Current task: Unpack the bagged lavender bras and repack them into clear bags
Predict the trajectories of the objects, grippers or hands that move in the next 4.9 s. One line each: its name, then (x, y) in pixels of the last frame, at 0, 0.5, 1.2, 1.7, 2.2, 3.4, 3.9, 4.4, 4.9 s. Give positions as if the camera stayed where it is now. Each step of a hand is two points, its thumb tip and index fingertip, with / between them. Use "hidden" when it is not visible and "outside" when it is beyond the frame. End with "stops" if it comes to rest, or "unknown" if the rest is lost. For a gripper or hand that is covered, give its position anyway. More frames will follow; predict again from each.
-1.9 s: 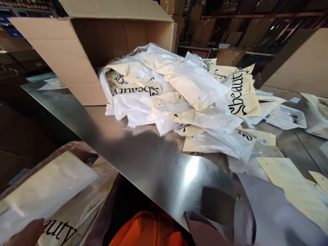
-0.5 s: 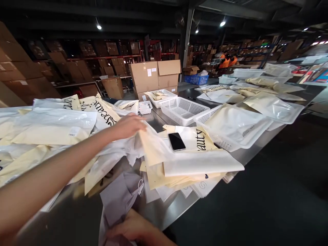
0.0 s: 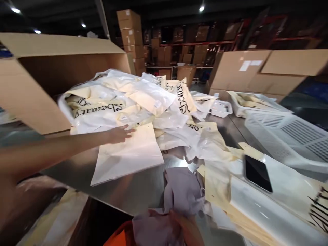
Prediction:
lavender bra: (177, 202) (179, 205) (160, 199) (172, 203) (193, 198) (158, 230) (154, 210) (151, 195) (155, 194)
flat cream and clear zip bag: (167, 165) (123, 166) (137, 174) (138, 179) (141, 173) (146, 165) (152, 172) (153, 171) (150, 173)
right hand: (174, 206)/(172, 196) (176, 211)/(178, 203) (154, 212)/(155, 209) (173, 202)/(175, 199) (197, 192)/(193, 190) (154, 210)/(152, 201) unknown

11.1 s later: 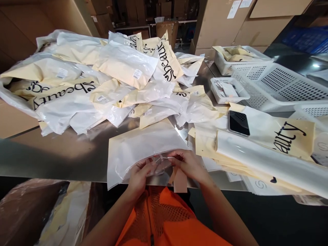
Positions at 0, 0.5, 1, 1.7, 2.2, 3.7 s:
paper hang tag with string: (179, 180) (178, 178) (177, 178) (172, 179) (170, 178) hidden
left hand: (156, 160)/(151, 171) (166, 161)/(165, 161) (164, 159)/(164, 163) (161, 158)/(161, 165) (160, 159)/(161, 162) (102, 167)/(112, 177)
right hand: (169, 157)/(167, 160) (169, 160)/(167, 158) (168, 160)/(166, 159) (165, 159)/(162, 160) (164, 161)/(159, 161) unknown

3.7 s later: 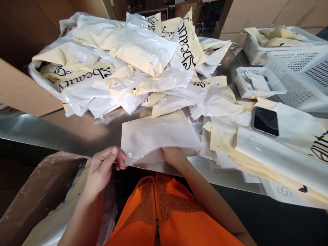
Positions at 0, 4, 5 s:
flat cream and clear zip bag: (159, 138) hidden (32, 238)
crinkled bag containing a bra: hidden (149, 96) (126, 122)
left hand: (118, 148)/(126, 158) (121, 89)/(118, 90) (127, 127)/(146, 122)

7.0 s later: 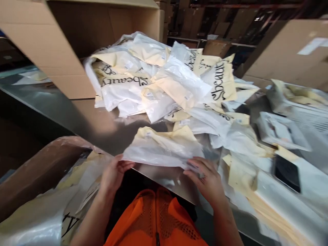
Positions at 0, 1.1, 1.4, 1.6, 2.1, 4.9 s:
crinkled bag containing a bra: (163, 148) (162, 150) (177, 156) (173, 157) (171, 159) (163, 154)
left hand: (123, 154)/(124, 156) (181, 185)/(175, 200) (145, 169)/(137, 179) (160, 181)/(158, 201) (172, 180)/(166, 196) unknown
right hand: (187, 170)/(188, 162) (180, 185)/(186, 202) (211, 182)/(219, 201) (201, 183)/(208, 203) (181, 194)/(188, 215) (179, 180)/(180, 186)

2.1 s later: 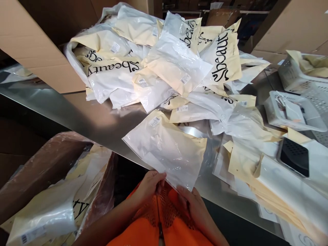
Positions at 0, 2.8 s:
crinkled bag containing a bra: (167, 149) (159, 144)
right hand: (177, 183)/(185, 204) (176, 170)/(177, 175)

